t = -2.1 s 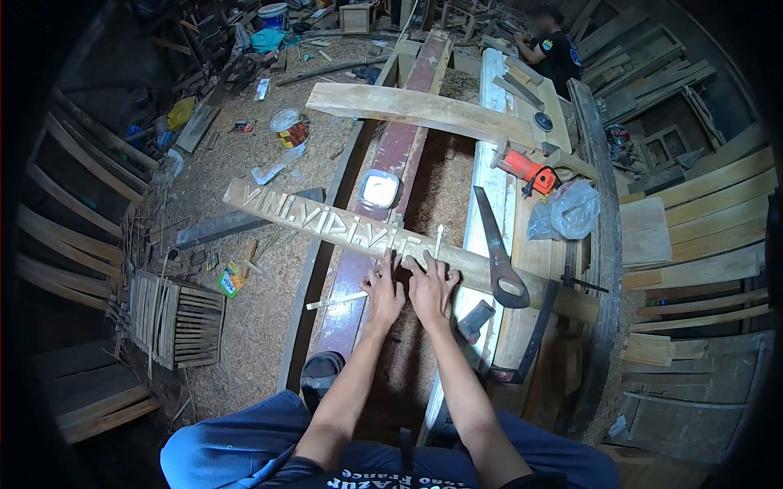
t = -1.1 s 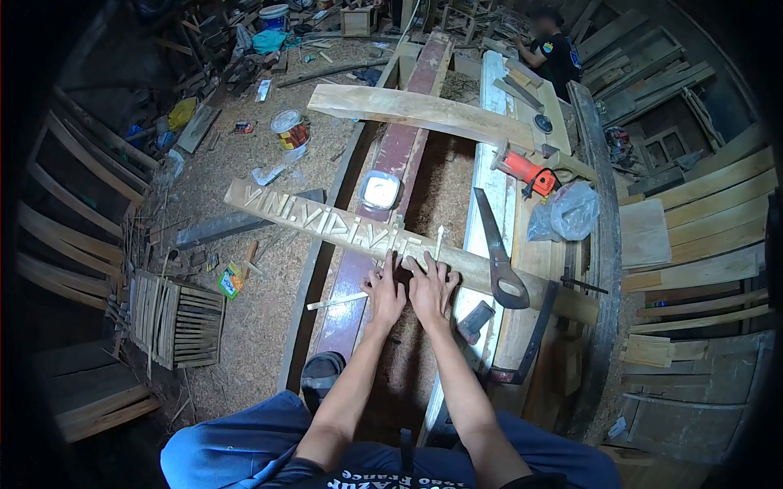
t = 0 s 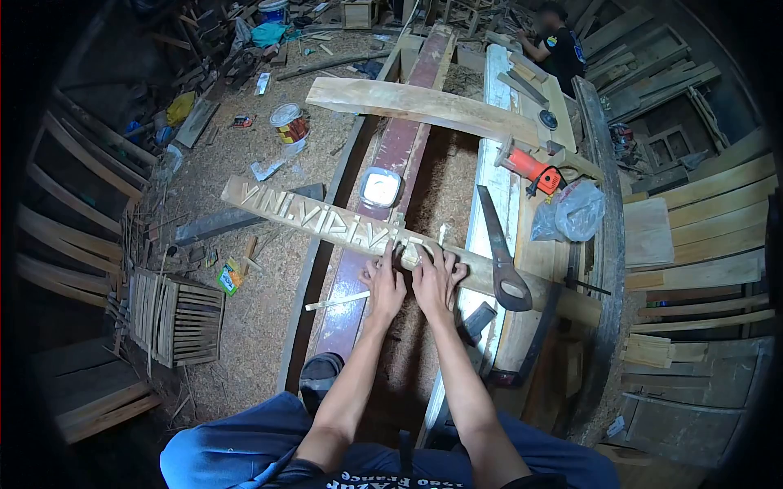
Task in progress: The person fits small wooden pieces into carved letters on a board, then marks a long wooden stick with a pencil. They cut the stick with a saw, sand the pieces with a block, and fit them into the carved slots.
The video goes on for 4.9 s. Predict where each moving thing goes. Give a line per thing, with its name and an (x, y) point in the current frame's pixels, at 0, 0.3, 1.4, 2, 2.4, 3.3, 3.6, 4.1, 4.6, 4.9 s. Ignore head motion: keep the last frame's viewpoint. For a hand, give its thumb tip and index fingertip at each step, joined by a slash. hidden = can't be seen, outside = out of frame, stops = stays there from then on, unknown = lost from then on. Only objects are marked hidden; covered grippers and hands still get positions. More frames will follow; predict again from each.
long flat wooden stick: (338, 301) (338, 301) (338, 301) (338, 301) (338, 301) (328, 303) (340, 297) (394, 280) (459, 257) (440, 244)
left hand: (396, 273)/(386, 239) (400, 273)/(391, 234) (396, 276)/(387, 239) (396, 275)/(387, 239) (398, 274)/(392, 238) (368, 288)/(368, 271) (365, 299)/(366, 287) (386, 280)/(382, 273) (385, 252)/(380, 241) (390, 250)/(386, 244)
right hand: (420, 263)/(420, 245) (419, 260)/(420, 240) (417, 269)/(417, 246) (415, 274)/(411, 256) (415, 275)/(412, 257) (385, 294)/(382, 277) (377, 299)/(376, 284) (392, 271)/(394, 261) (428, 240)/(427, 234) (420, 240)/(419, 230)

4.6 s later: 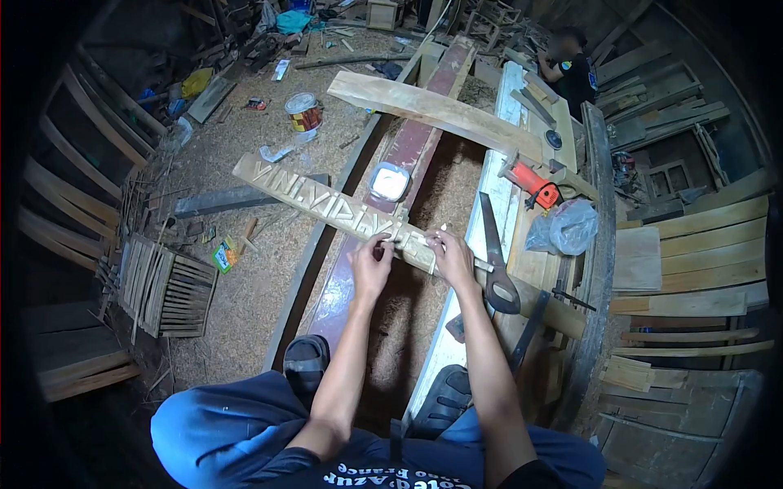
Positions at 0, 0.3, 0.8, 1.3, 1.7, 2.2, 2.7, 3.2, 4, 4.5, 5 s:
long flat wooden stick: (458, 254) (441, 240) (439, 245) (456, 237) (456, 243) (456, 245) (442, 251) (425, 256) (420, 253) stops
left hand: (389, 241)/(385, 231) (393, 240)/(391, 235) (394, 237)/(395, 226) (401, 242)/(401, 230) stops
right hand: (431, 235)/(430, 230) (422, 235)/(422, 225) (422, 236)/(424, 226) (423, 234)/(421, 225) (419, 234)/(420, 226) (420, 234)/(422, 226) (424, 235)/(428, 225) (413, 241)/(419, 235) stops

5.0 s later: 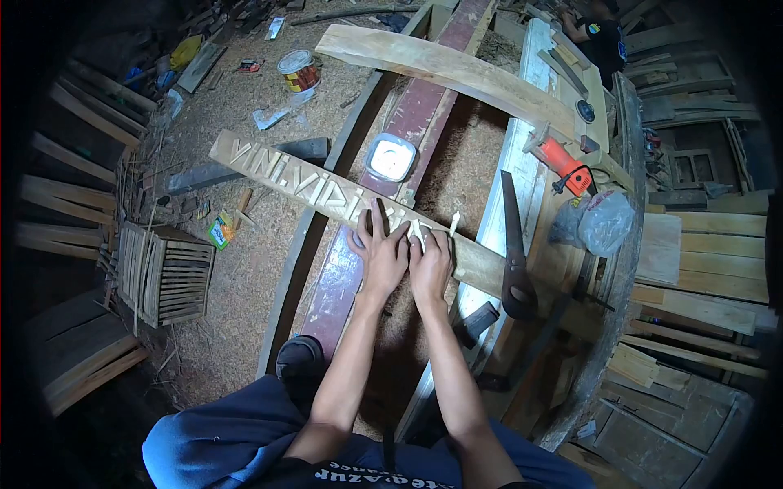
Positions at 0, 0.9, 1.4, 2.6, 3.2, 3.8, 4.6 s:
long flat wooden stick: (425, 251) (425, 249) (425, 249) (425, 249) (434, 250) (410, 256) (422, 290)
left hand: (404, 240)/(407, 222) (405, 241)/(408, 223) (404, 241)/(407, 222) (404, 243)/(408, 224) (397, 235)/(400, 218) (403, 252)/(401, 241) (402, 246)/(400, 235)
right hand: (417, 235)/(424, 225) (417, 234)/(423, 226) (417, 235)/(422, 226) (417, 234)/(423, 225) (426, 233)/(433, 221) (407, 261)/(410, 249) (407, 260)/(411, 251)

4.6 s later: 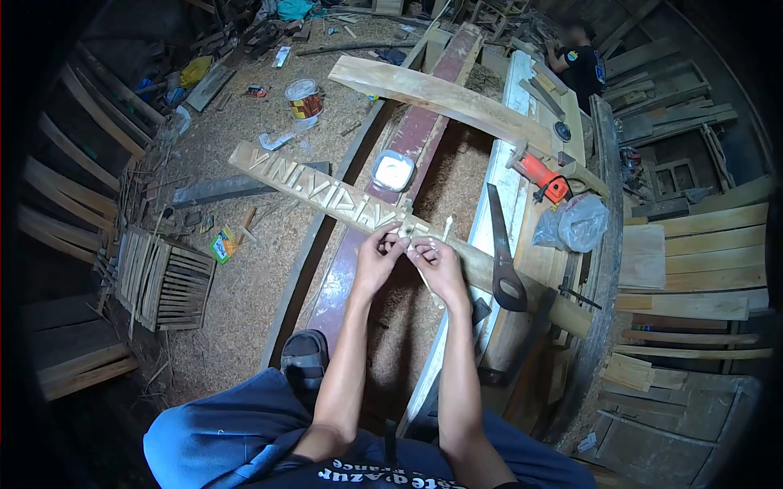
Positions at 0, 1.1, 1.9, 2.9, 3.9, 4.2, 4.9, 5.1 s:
long flat wooden stick: (422, 276) (445, 227) (459, 229) (464, 236) (463, 244) (463, 243) (474, 245) (476, 225)
left hand: (405, 237)/(402, 229) (421, 232)/(416, 222) (447, 241)/(443, 228) (458, 253)/(468, 230) (440, 258)/(447, 246) (438, 262)/(447, 248) (442, 253)/(436, 232) (437, 244)/(435, 227)
right hand: (409, 249)/(412, 243) (451, 243)/(455, 234) (462, 229)/(473, 209) (471, 266)/(475, 264) (455, 270)/(466, 267) (453, 263)/(465, 260) (464, 259)/(473, 258) (469, 247)/(474, 244)

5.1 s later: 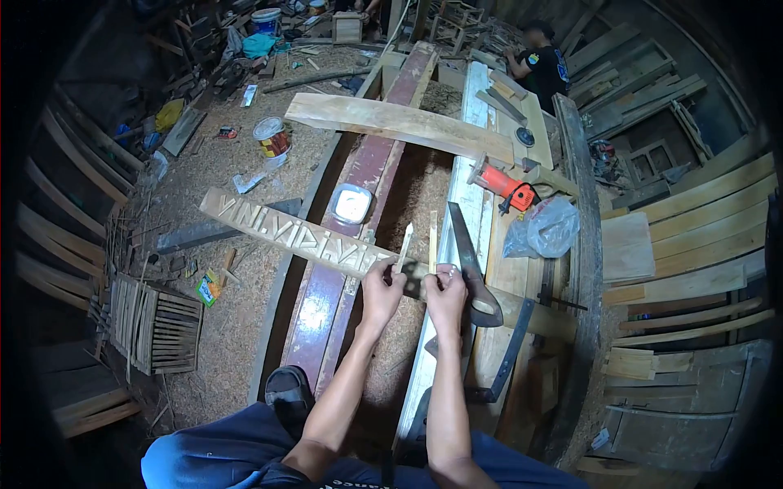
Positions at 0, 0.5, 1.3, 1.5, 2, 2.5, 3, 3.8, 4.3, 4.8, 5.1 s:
long flat wooden stick: (433, 248) (444, 246) (452, 253) (451, 254) (449, 255) (449, 255) (454, 257) (450, 255) (432, 256) (388, 257) (387, 246)
thin glue-tipped applicator stick: (404, 249) (395, 235) (406, 268) (408, 269) (408, 272) (410, 274) (419, 269) (419, 268) (421, 260) stops
small wooden letter piece: (449, 271) (466, 266) (469, 274) (466, 275) (463, 273) (463, 275) (466, 276) (464, 271) (455, 273) (430, 267) (431, 281)
left hand: (397, 272)/(393, 255) (400, 263)/(400, 245) (401, 288)/(396, 278) (400, 287)/(398, 283) (401, 292)/(397, 285) (401, 289)/(396, 283) (412, 289)/(408, 282) (421, 287)/(413, 280) (405, 264)/(403, 257) (388, 271)/(378, 253) (384, 274)/(375, 261)
right hand: (429, 272)/(435, 267) (442, 265)/(445, 256) (450, 270)/(451, 264) (449, 270)/(451, 264) (447, 270)/(446, 264) (448, 272)/(448, 265) (450, 274)/(451, 267) (447, 268)/(449, 261) (423, 278)/(434, 265) (395, 291)/(406, 266) (387, 289)/(386, 283)

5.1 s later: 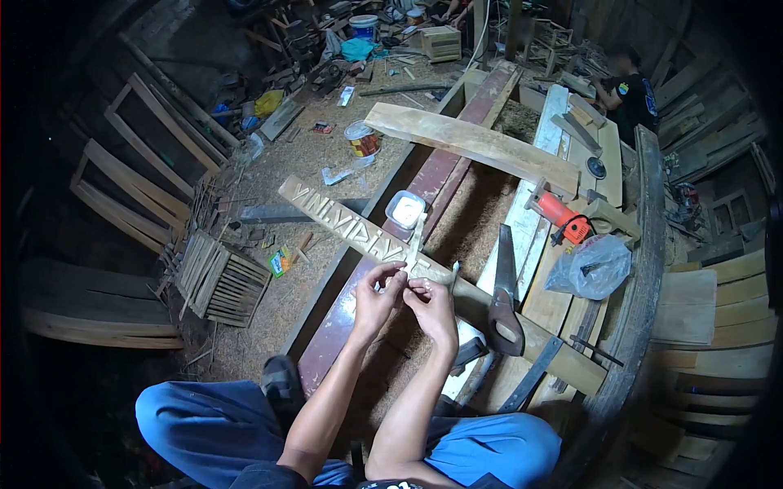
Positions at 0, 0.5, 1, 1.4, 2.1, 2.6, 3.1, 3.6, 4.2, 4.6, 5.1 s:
long flat wooden stick: (412, 251) (452, 280) (471, 296) (471, 286) (472, 283) (468, 292) (466, 295) (464, 298) (464, 298) (464, 298) hidden
dark sanding block: (470, 351) (470, 351) (470, 351) hidden hidden hidden hidden hidden (469, 352) (465, 349) (364, 284)
small wooden letter piece: (445, 291) (456, 310) (472, 325) (472, 323) (475, 320) (472, 326) (474, 326) (491, 319) (503, 331) (499, 329) (368, 277)
left hand: (402, 274)/(399, 261) (419, 301)/(420, 294) (439, 311)/(443, 307) (449, 308)/(450, 304) (454, 309)/(455, 304) (450, 319)/(448, 312) (447, 322)/(443, 316) (436, 313)/(435, 309) (461, 369)/(462, 349) (453, 356)/(455, 336) (338, 298)/(340, 275)
right hand: (405, 288)/(407, 283) (442, 301)/(446, 298) (462, 314)/(466, 310) (462, 313)/(466, 309) (463, 306)/(468, 304) (460, 314)/(464, 314) (457, 316)/(464, 317) (480, 309)/(488, 308) (499, 332)/(504, 331) (490, 324)/(500, 319) (347, 289)/(355, 254)

